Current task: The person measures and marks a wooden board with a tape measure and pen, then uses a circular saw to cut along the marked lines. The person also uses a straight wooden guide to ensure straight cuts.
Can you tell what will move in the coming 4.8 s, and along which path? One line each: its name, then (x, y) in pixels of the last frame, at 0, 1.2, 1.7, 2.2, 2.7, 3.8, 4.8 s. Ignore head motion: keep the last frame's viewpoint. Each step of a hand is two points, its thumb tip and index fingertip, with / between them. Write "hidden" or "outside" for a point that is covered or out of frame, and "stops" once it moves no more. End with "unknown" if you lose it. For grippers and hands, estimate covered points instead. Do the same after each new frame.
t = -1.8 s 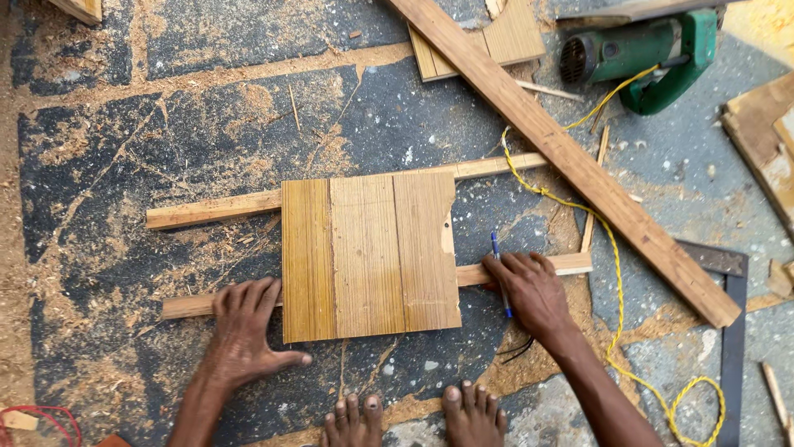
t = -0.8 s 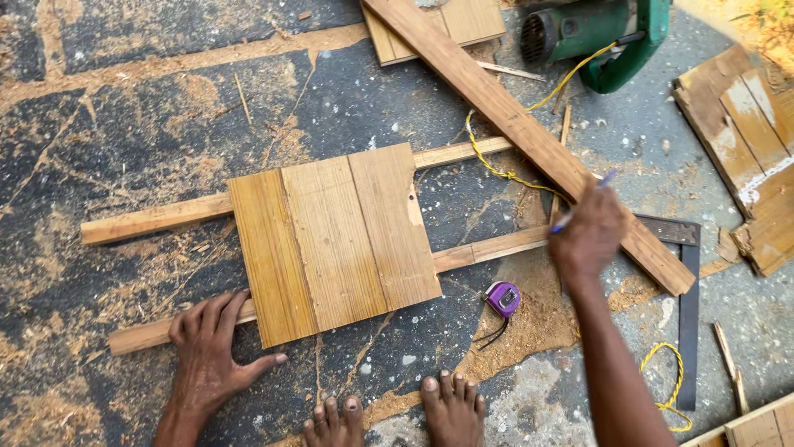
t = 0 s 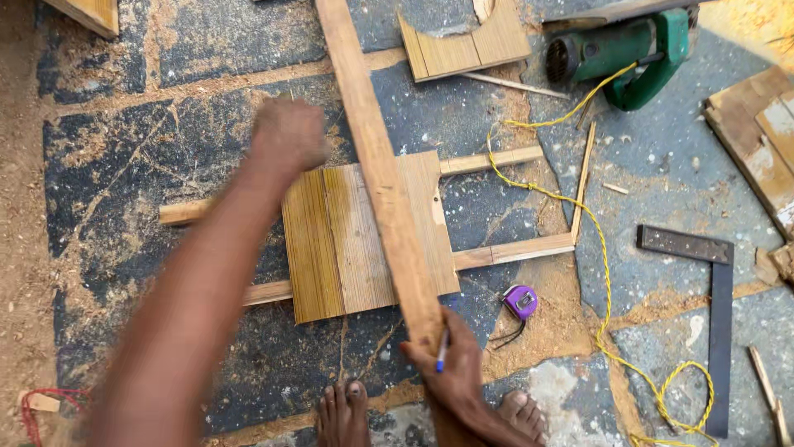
long wooden guide plank: (378, 168) (397, 180) (402, 184) (400, 189) (401, 184) (403, 193) (396, 194)
blue and white pen: (443, 348) (427, 374) (427, 374) (424, 378) (424, 375) (422, 375) (416, 378)
left hand: (323, 148)/(303, 141) (399, 220)/(359, 168) (400, 222)/(360, 171) (400, 223)/(360, 171) (400, 224)/(360, 172) (398, 226)/(361, 175) (397, 229)/(358, 179)
right hand: (410, 350)/(436, 312) (408, 380)/(434, 312) (413, 381)/(436, 311) (413, 388)/(435, 318) (412, 385)/(434, 315) (410, 390)/(436, 317) (404, 396)/(430, 324)

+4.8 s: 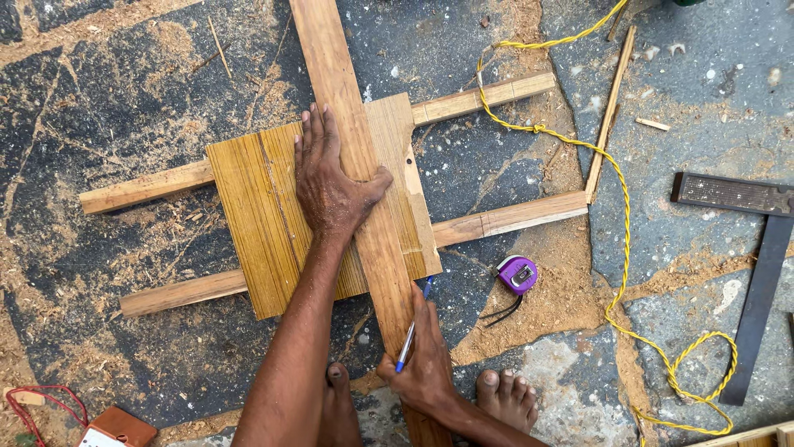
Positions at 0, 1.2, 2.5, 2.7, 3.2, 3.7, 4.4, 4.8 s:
long wooden guide plank: (359, 161) (342, 129) (349, 116) (341, 118) (346, 123) stops
green circular saw: hidden hidden (725, 34) (650, 231) (526, 337) (512, 340) (505, 306) (504, 272)
blue and white pen: (411, 330) (588, 324) stops
left hand: (381, 173)/(321, 105) (376, 185)/(344, 140) (367, 187)/(352, 150) (369, 191)/(349, 151) (376, 192)/(351, 150) (379, 193)/(353, 152) stops
right hand: (394, 361)/(424, 284) (638, 253)/(604, 228) (689, 156)/(701, 123) (635, 335)/(647, 293) (531, 433)/(544, 400) (509, 427)/(532, 406) (504, 381)/(523, 365) (496, 341)/(513, 325)

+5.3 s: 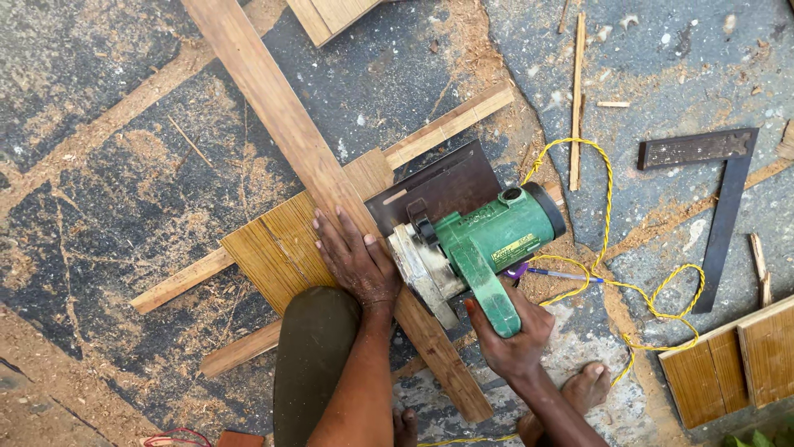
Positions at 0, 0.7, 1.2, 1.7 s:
green circular saw: (471, 243) (439, 168) (398, 58) outside
right hand: (471, 303)/(487, 281) (436, 222)/(445, 208) (402, 86)/(413, 87) outside

